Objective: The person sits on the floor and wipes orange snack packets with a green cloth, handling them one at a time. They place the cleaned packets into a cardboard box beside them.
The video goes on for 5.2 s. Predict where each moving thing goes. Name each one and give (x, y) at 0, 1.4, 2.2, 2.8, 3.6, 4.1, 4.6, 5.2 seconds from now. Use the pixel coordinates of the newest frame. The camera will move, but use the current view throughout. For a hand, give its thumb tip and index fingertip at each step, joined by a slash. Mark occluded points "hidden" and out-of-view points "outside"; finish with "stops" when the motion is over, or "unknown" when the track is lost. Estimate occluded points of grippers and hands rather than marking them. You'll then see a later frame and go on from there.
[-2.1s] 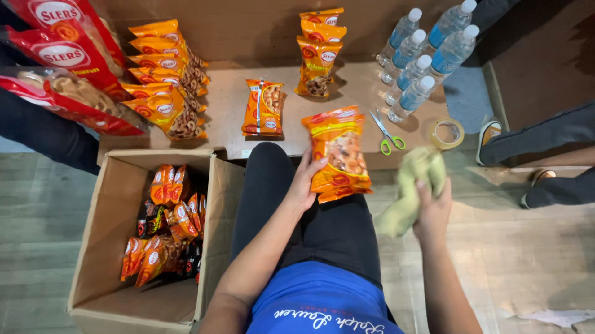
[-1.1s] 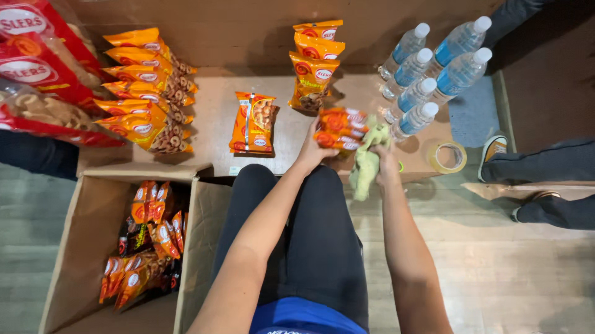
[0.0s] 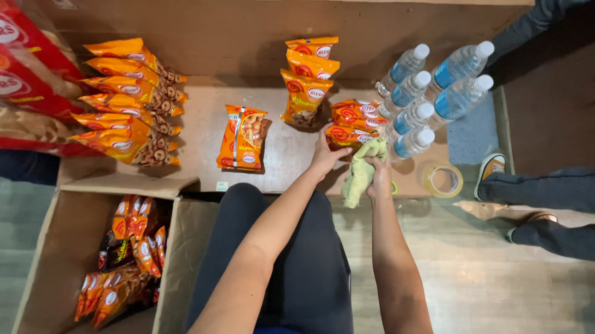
bunch of orange snack packets: (243, 138) (248, 141) (317, 215) (318, 231) (306, 255) (314, 237) (306, 246) (300, 241)
light green cloth: (363, 171) (352, 198) (355, 196) (326, 196) (305, 228) (324, 208) (325, 213) (334, 251)
left hand: (360, 150)/(336, 121) (266, 150)/(242, 151) (323, 240)/(312, 219) (324, 254)/(305, 230) (317, 266)/(299, 236) (319, 268)/(294, 236) (320, 260)/(298, 239) (297, 245)/(295, 235)
right hand: (364, 157)/(378, 141) (351, 184)/(349, 179) (359, 197)/(376, 173) (315, 181)/(324, 173) (284, 254)/(306, 219) (313, 200)/(330, 189) (326, 208)/(337, 197) (325, 259)/(332, 241)

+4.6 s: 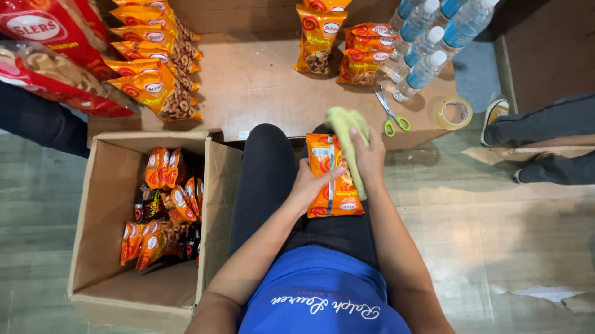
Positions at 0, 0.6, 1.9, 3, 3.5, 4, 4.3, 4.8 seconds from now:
bunch of orange snack packets: (332, 176) (326, 173) (311, 146) (336, 193) (337, 167) (367, 166) (364, 169) (343, 185)
light green cloth: (349, 141) (360, 175) (345, 171) (335, 152) (349, 131) (399, 168) (392, 164) (353, 158)
left hand: (351, 173)/(325, 167) (327, 165)/(322, 163) (331, 159)/(316, 152) (360, 170)/(320, 144) (350, 165)/(326, 156) (364, 171)/(311, 126) (359, 173)/(354, 147) (357, 206)/(349, 158)
right hand: (350, 134)/(359, 126) (352, 183)/(357, 166) (345, 190)/(357, 163) (330, 154)/(333, 136) (342, 118)/(344, 117) (389, 141)/(391, 131) (391, 155)/(407, 138) (349, 150)/(359, 137)

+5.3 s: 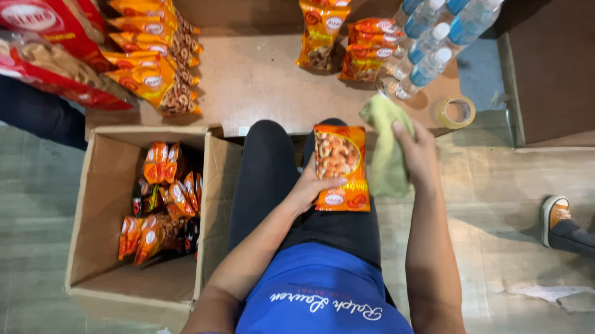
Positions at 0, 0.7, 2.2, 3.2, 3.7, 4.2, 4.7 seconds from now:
bunch of orange snack packets: (340, 168) (334, 159) (326, 147) (325, 150) (327, 147) (322, 165) (336, 163)
light green cloth: (387, 146) (374, 140) (353, 192) (375, 163) (348, 196) (346, 156) (359, 140)
left hand: (350, 191)/(338, 159) (342, 160)/(328, 150) (321, 145)/(314, 142) (315, 150)/(304, 148) (323, 148)/(307, 144) (340, 154)/(326, 138) (336, 165)/(327, 149)
right hand: (393, 128)/(399, 120) (378, 138)/(387, 123) (345, 205)/(342, 191) (358, 185)/(370, 171) (354, 218)/(343, 203) (334, 163)/(337, 137) (356, 125)/(356, 116)

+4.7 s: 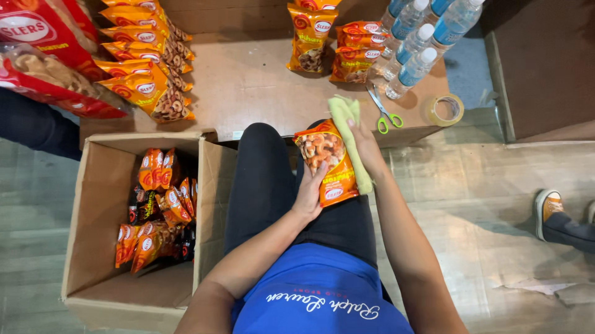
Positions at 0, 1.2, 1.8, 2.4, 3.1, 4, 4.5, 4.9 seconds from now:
bunch of orange snack packets: (328, 162) (356, 186) (334, 203) (331, 194) (320, 143) (329, 167) (335, 174) (321, 175)
light green cloth: (350, 139) (413, 148) (360, 155) (379, 156) (376, 163) (360, 155) (378, 163) (345, 155)
left hand: (328, 164)/(319, 149) (345, 185)/(356, 172) (353, 205)/(344, 194) (350, 193)/(355, 175) (316, 147)/(321, 132) (333, 159)/(332, 150) (314, 155)/(329, 167) (310, 165)/(328, 163)
right hand: (346, 124)/(346, 116) (388, 152)/(389, 140) (352, 160)/(360, 131) (378, 152)/(391, 139) (388, 156)/(395, 150) (362, 140)/(378, 122) (387, 136)/(371, 141) (343, 148)/(344, 132)

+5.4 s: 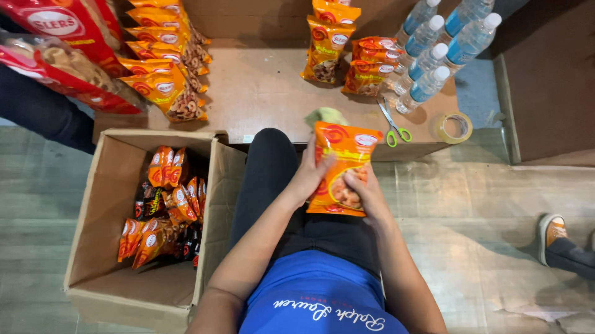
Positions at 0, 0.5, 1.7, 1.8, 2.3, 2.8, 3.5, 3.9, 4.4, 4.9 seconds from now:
bunch of orange snack packets: (342, 170) (341, 167) (381, 150) (382, 150) (401, 151) (459, 160) (384, 99) (381, 84) (374, 83) (377, 70)
light green cloth: (325, 119) (290, 130) (335, 191) (333, 189) (334, 149) (346, 195) (339, 200) stops
left hand: (343, 156)/(321, 133) (299, 145)/(285, 118) (326, 172)/(319, 162) (323, 170)/(316, 162) (340, 179)/(329, 158) (339, 174)/(346, 153) (379, 136)/(362, 80) (382, 110)/(361, 69) (376, 109)/(348, 69) (375, 94)/(353, 57)
right hand: (340, 178)/(348, 159) (355, 167)/(347, 173) (370, 166)/(392, 158) (371, 167)/(395, 158) (385, 169)/(405, 161) (467, 176)/(464, 182) (369, 130)/(389, 108) (357, 109)/(364, 105) (360, 113)/(371, 96) (367, 98)/(371, 82)

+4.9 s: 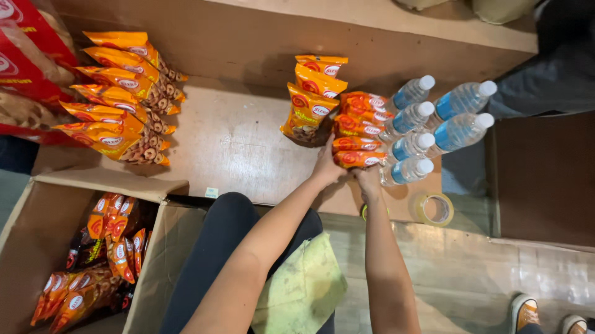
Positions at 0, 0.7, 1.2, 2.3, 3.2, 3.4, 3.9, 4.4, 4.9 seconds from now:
bunch of orange snack packets: (358, 152) (351, 146) (357, 139) (352, 151) stops
light green cloth: (299, 288) (299, 288) (299, 288) (307, 282) (308, 253) (318, 251) (304, 312) (305, 254) (300, 255)
left hand: (353, 175)/(336, 129) (340, 173)/(313, 140) (359, 151)/(331, 127) (283, 304)/(296, 260) (278, 283)/(282, 267) (273, 253)/(273, 244) outside/(279, 329) (274, 251)/(257, 216) (266, 292)/(262, 241)
right hand: (347, 170)/(354, 153) (343, 161)/(363, 146) (350, 148)/(363, 138) (333, 267)/(339, 247) (346, 305)/(353, 264) (351, 267)/(362, 251) outside (347, 245)/(353, 236) (280, 281)/(277, 260)

